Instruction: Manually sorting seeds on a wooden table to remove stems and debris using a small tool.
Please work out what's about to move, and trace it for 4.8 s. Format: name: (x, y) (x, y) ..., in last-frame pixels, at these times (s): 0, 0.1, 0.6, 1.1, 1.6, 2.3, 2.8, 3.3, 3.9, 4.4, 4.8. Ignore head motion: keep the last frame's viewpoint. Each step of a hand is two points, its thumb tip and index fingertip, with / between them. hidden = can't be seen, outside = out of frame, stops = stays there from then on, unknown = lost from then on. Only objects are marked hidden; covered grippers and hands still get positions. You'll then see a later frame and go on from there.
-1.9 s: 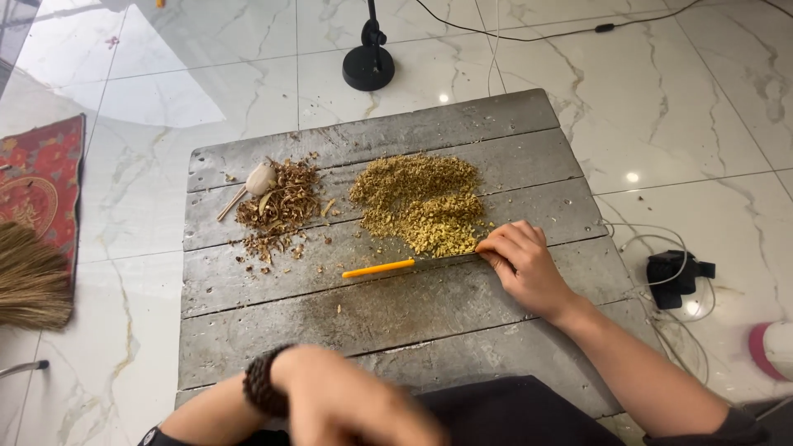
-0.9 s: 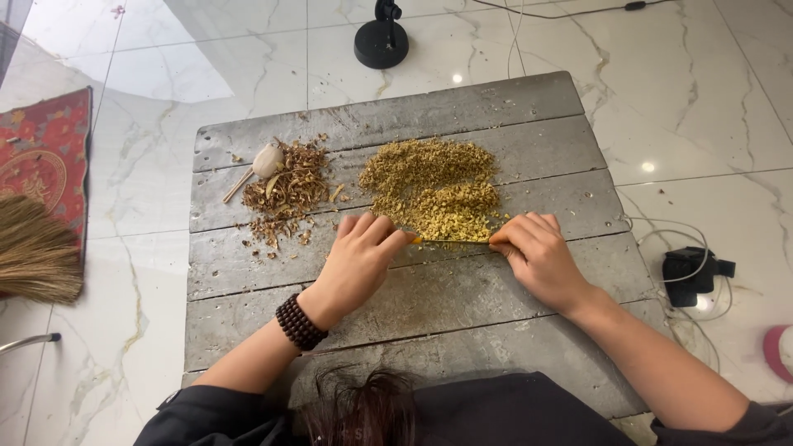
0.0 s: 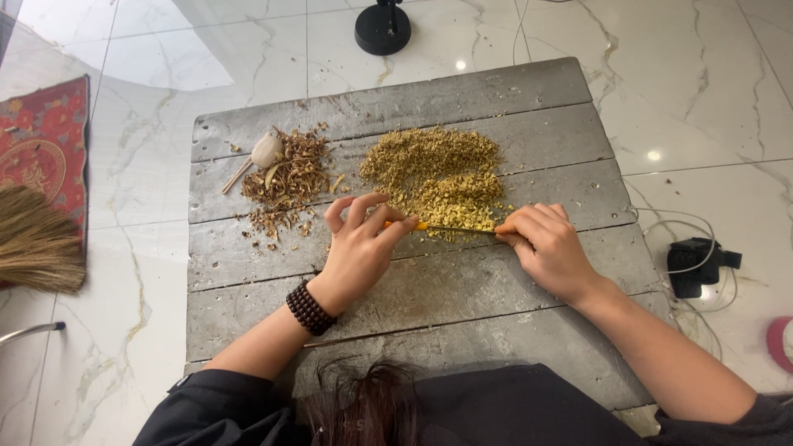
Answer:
left hand: (402, 224)/(416, 224) (405, 225)/(416, 226) (400, 225)/(414, 223) (401, 226)/(418, 222) (404, 227)/(418, 225) (414, 235)/(422, 223) (416, 234)/(422, 225) (420, 225)/(418, 228) (418, 228)/(413, 229) (412, 231)/(414, 234) (418, 237)/(417, 241)
right hand: (496, 231)/(499, 236) (495, 231)/(499, 235) (497, 229)/(501, 233) (487, 176)/(489, 150) (487, 180)/(493, 150) (501, 165)/(506, 143) stops

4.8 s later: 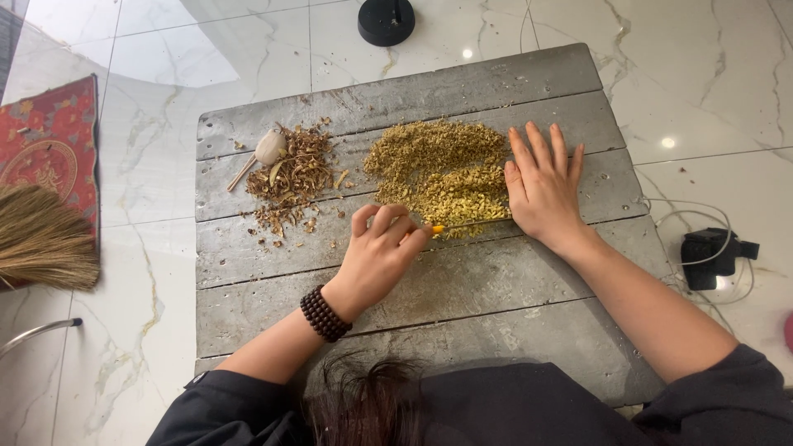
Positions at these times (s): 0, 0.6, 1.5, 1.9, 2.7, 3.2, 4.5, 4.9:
left hand: (424, 233)/(422, 237) (425, 230)/(428, 225) (423, 235)/(431, 227) (423, 223)/(423, 221) (413, 222)/(429, 216) (418, 224)/(428, 217) (417, 217)/(433, 211) (417, 213)/(427, 209)

